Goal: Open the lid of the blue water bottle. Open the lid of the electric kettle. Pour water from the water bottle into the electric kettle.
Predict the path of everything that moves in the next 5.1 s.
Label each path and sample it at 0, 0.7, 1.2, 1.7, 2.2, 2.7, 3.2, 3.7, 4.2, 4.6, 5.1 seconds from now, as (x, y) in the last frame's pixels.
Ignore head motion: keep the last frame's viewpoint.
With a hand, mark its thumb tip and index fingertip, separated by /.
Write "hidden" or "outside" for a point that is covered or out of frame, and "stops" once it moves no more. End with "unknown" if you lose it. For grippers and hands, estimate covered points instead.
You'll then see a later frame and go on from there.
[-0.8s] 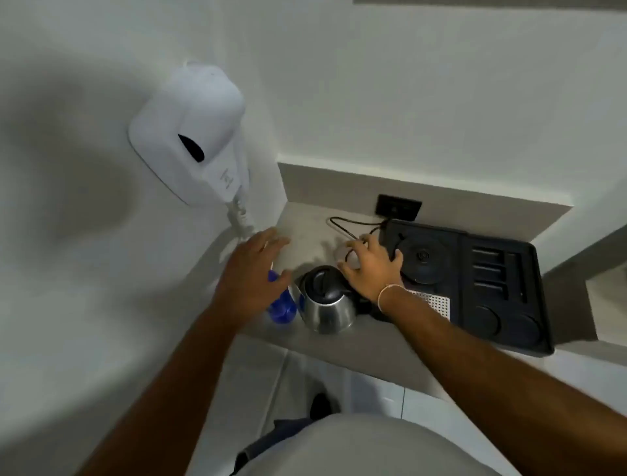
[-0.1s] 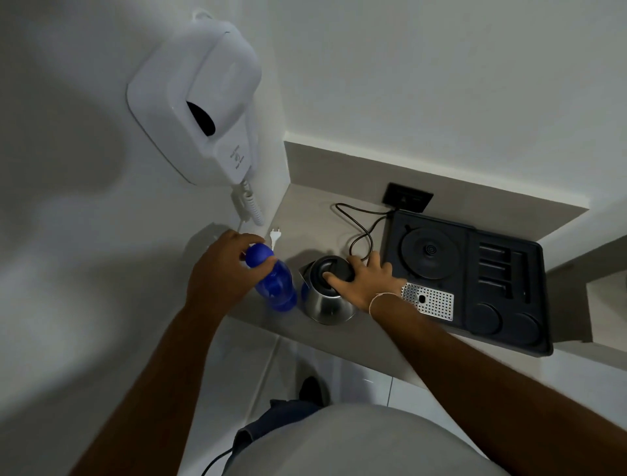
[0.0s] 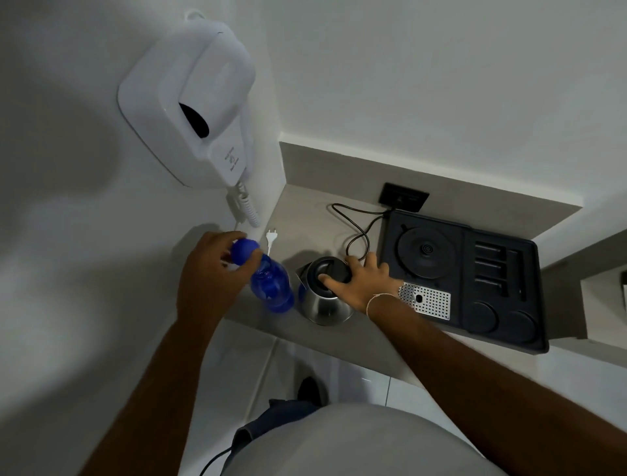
blue water bottle: (270, 283) (270, 283) (266, 282) (270, 274) (277, 292) (280, 307) (278, 311) (278, 312) (277, 311) (281, 307) (269, 287)
blue bottle cap: (244, 251) (250, 305) hidden hidden hidden hidden hidden hidden hidden hidden (250, 318)
left hand: (255, 255)/(241, 240) (258, 315)/(253, 315) (291, 302)/(259, 265) (291, 293)/(268, 264) (288, 318)/(281, 270) (287, 339)/(283, 289) (283, 341)/(279, 294) (283, 341)/(280, 291) (281, 338)/(277, 286) (286, 336)/(284, 289) (288, 320)/(270, 269)
right hand: (320, 276)/(344, 266) (327, 276)/(346, 271) (342, 271)/(358, 279) (353, 272)/(363, 280) (354, 272)/(364, 281) (355, 272)/(366, 281) (354, 271)/(365, 282) (354, 272)/(366, 282) (354, 272)/(366, 281) (353, 272)/(364, 281) (336, 274)/(355, 277)

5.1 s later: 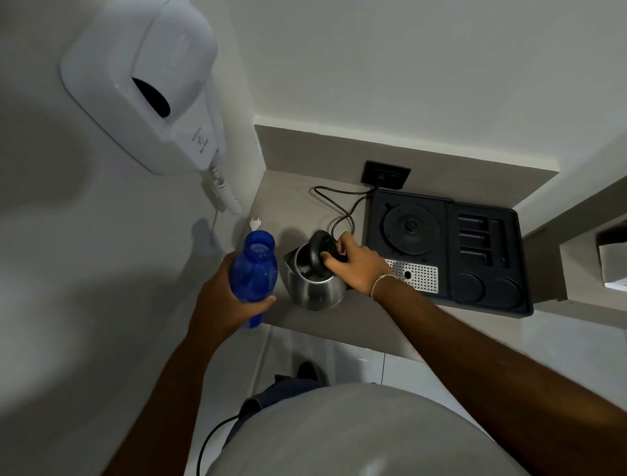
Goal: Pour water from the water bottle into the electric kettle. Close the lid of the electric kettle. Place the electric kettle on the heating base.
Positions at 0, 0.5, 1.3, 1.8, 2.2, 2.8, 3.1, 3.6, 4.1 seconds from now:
blue water bottle: (253, 273) (241, 261) (242, 271) (243, 263) stops
steel electric kettle with black lid: (316, 276) (313, 276) (310, 276) (313, 278) (328, 277) (411, 220) (431, 206) (426, 210) (432, 211)
left hand: (276, 305)/(254, 256) (268, 279)/(236, 242) (270, 292)/(248, 262) (264, 305)/(236, 293) (332, 286)/(321, 255) (420, 151)/(411, 108) (419, 149)/(410, 115) (411, 158)/(405, 126) (411, 163)/(407, 130)
right hand: (321, 255)/(341, 257) (310, 262)/(334, 255) (305, 262)/(333, 254) (330, 251)/(347, 280) (358, 261)/(366, 281) (458, 204)/(471, 225) (476, 192)/(489, 204) (468, 185)/(473, 199) (475, 179)/(480, 207)

